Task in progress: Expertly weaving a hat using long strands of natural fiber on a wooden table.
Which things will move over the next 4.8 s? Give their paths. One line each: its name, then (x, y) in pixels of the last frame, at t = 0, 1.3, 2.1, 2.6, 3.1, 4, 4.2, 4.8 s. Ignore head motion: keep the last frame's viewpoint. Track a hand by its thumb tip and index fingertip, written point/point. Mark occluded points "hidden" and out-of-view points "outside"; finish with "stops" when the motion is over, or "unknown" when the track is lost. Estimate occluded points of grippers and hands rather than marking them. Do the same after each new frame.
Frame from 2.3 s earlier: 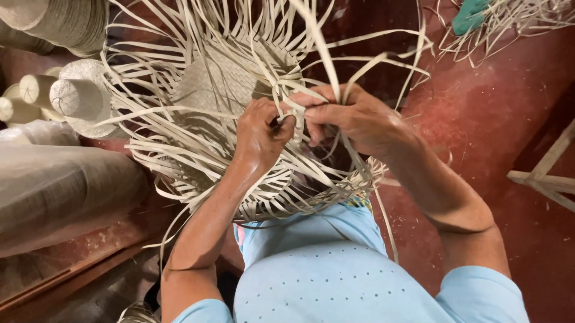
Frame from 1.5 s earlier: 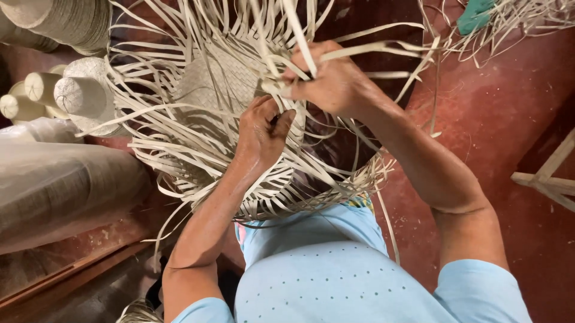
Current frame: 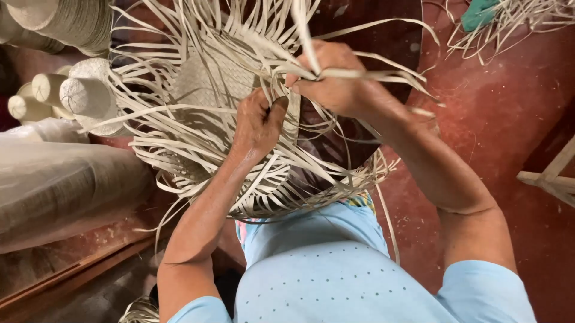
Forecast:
partly woven straw hat: (237, 106) (237, 108) (236, 113) (232, 114) (227, 115) (221, 115) stops
left hand: (278, 103)/(278, 113) (295, 118)/(290, 124) (217, 28)/(230, 32) (270, 126)/(250, 122) (286, 111)/(278, 109) (270, 120)/(272, 118) (278, 132)/(281, 106) (282, 143)/(284, 104)
right hand: (291, 84)/(292, 81) (302, 185)/(308, 157) (327, 172)/(318, 176) (311, 176)/(310, 178) (302, 136)/(296, 126) (291, 116)/(289, 109) stops

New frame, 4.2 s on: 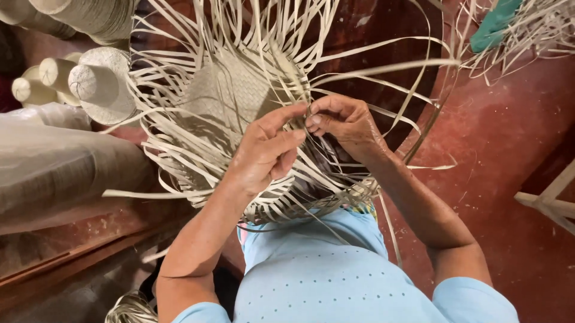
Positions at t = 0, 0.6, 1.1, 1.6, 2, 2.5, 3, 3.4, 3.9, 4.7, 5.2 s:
left hand: (301, 132)/(303, 107) (304, 143)/(306, 106) (152, 123)/(141, 110) (180, 103)/(176, 93) (274, 116)/(265, 109) (277, 124)/(274, 118) (281, 131)/(285, 125) (278, 123)/(276, 113) (283, 120)/(287, 123) (286, 119)/(287, 122) (288, 126)/(285, 124)
right hand: (310, 118)/(309, 111) (309, 117)/(308, 111) (306, 118)/(303, 117) (280, 146)/(301, 123) (286, 147)/(304, 135) (283, 150)/(304, 140) (275, 119)/(272, 120) (275, 111)/(269, 112) (286, 124)/(280, 127) (303, 139)/(299, 140) (308, 119)/(296, 117)

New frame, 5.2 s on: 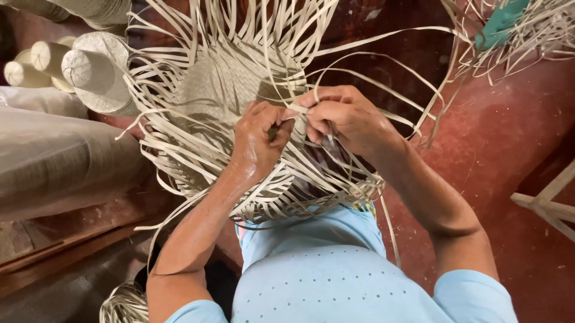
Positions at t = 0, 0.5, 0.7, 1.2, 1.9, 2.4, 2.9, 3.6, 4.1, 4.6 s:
left hand: (293, 122)/(290, 120) (288, 115)/(280, 128) (291, 127)/(285, 123) (286, 117)/(290, 115) (284, 108)/(269, 126) (286, 112)/(273, 128) (290, 109)/(284, 119) (290, 110)/(288, 111) (294, 108)/(276, 131) (290, 113)/(277, 128)
right hand: (314, 116)/(301, 113) (294, 103)/(281, 101) (294, 103)/(281, 93) (304, 130)/(304, 131) (287, 93)/(294, 100) (295, 98)/(300, 99) (315, 135)/(314, 129) (312, 128)/(308, 128) (307, 100)/(292, 88) (296, 86)/(304, 91)

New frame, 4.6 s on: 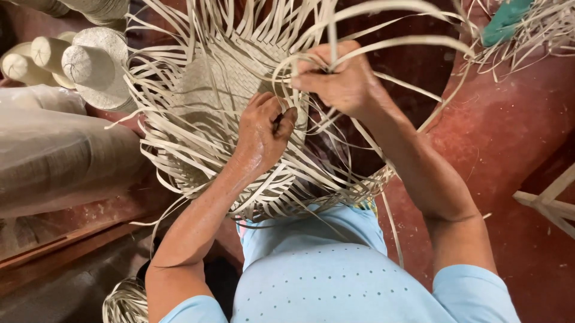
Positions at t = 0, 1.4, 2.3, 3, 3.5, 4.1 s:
left hand: (288, 111)/(275, 126) (294, 109)/(288, 118) (293, 104)/(281, 125) (266, 60)/(271, 63) (276, 111)/(264, 117) (306, 104)/(289, 101)
right hand: (295, 83)/(302, 88) (316, 115)/(313, 119) (374, 247)/(338, 226) (319, 160)/(320, 159) (316, 160)/(315, 157) (315, 121)/(305, 108)

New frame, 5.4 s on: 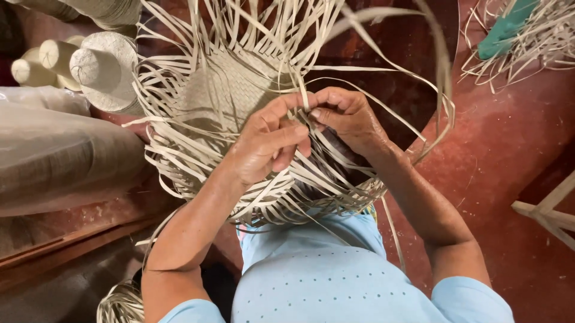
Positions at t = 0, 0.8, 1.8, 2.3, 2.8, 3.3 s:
left hand: (304, 130)/(311, 105) (285, 117)/(272, 125) (275, 127)/(281, 125) (278, 124)/(277, 129) (281, 114)/(277, 129) (278, 114)/(281, 117)
right hand: (308, 112)/(306, 106) (285, 138)/(320, 150) (276, 112)/(276, 111) (276, 97)/(271, 101) (285, 123)/(280, 122) (302, 126)/(303, 130)

